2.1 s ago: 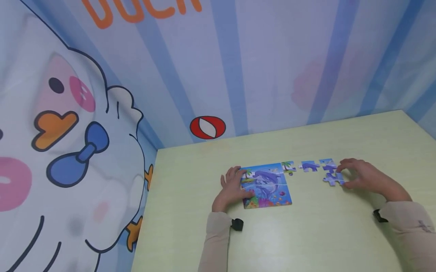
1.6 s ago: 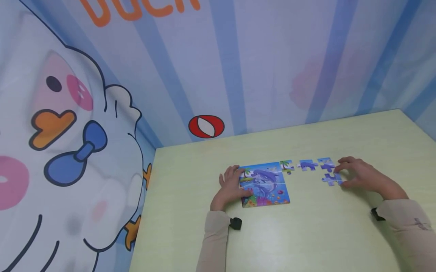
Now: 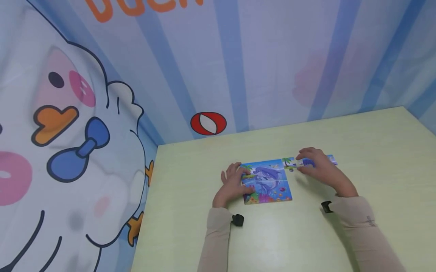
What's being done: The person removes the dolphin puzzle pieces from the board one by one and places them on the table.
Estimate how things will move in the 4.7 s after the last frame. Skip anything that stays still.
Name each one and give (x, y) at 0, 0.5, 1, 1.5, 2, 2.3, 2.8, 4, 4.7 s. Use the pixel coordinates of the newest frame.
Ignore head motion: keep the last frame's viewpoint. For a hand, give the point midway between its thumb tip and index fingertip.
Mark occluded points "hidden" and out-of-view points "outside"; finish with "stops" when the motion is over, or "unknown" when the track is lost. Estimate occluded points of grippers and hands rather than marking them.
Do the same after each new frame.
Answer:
purple and white jigsaw center piece: (266, 180) (266, 180) (266, 180) (266, 180) (265, 180) (264, 178) (267, 180) (288, 177) (308, 179)
right hand: (291, 162) (275, 170) (269, 176) (266, 180) (266, 181) (265, 180) (268, 179) (289, 176) (307, 178)

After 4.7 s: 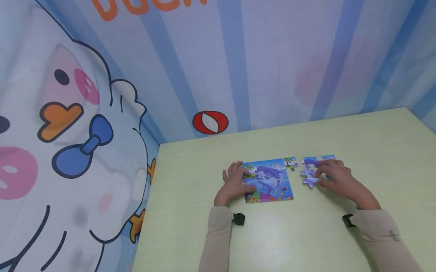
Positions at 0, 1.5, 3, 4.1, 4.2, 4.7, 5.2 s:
right hand: (308, 178) (301, 172) (258, 176) (256, 177) (256, 177) stops

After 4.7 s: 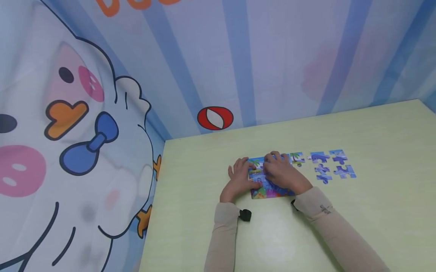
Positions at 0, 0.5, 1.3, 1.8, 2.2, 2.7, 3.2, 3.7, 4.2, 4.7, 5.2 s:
blue jigsaw edge piece with waterline: (259, 176) (261, 175) (277, 174) (292, 173) (303, 174) (303, 175) (302, 175) hidden hidden hidden hidden
right hand: (263, 172) (265, 171) (280, 170) (294, 171) (303, 171) (303, 172) (293, 174) (284, 181) stops

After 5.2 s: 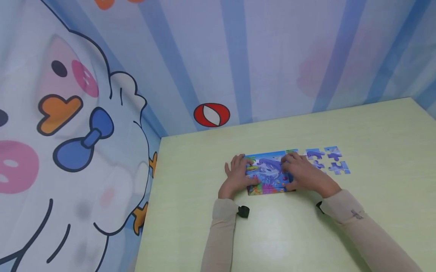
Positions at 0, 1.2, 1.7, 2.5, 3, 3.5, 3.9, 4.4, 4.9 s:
blue jigsaw corner piece with red fish: (287, 182) (285, 179) (290, 173) (314, 171) (330, 176) (343, 180) (349, 183) stops
right hand: (279, 178) (280, 178) (288, 170) (308, 171) (323, 174) (337, 178) (342, 182) (341, 185) (340, 178)

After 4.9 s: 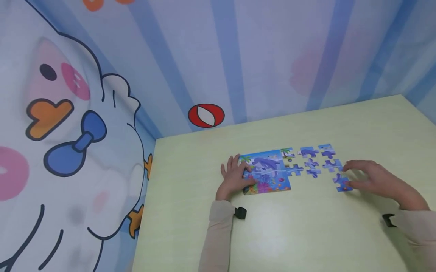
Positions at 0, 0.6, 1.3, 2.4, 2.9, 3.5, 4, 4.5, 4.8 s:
right hand: (333, 175) (323, 157) (306, 148) (280, 164) (272, 173) (269, 177) stops

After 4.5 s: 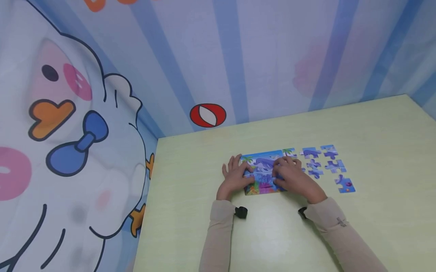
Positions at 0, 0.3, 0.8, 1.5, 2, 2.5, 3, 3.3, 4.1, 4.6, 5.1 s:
jigsaw edge piece with pink coral: (266, 184) (267, 182) (268, 180) (284, 174) (298, 177) (313, 183) (320, 186) stops
right hand: (269, 177) (270, 176) (272, 176) (288, 171) (301, 173) (314, 179) (321, 181) (321, 182) (315, 178) (292, 173) (273, 173)

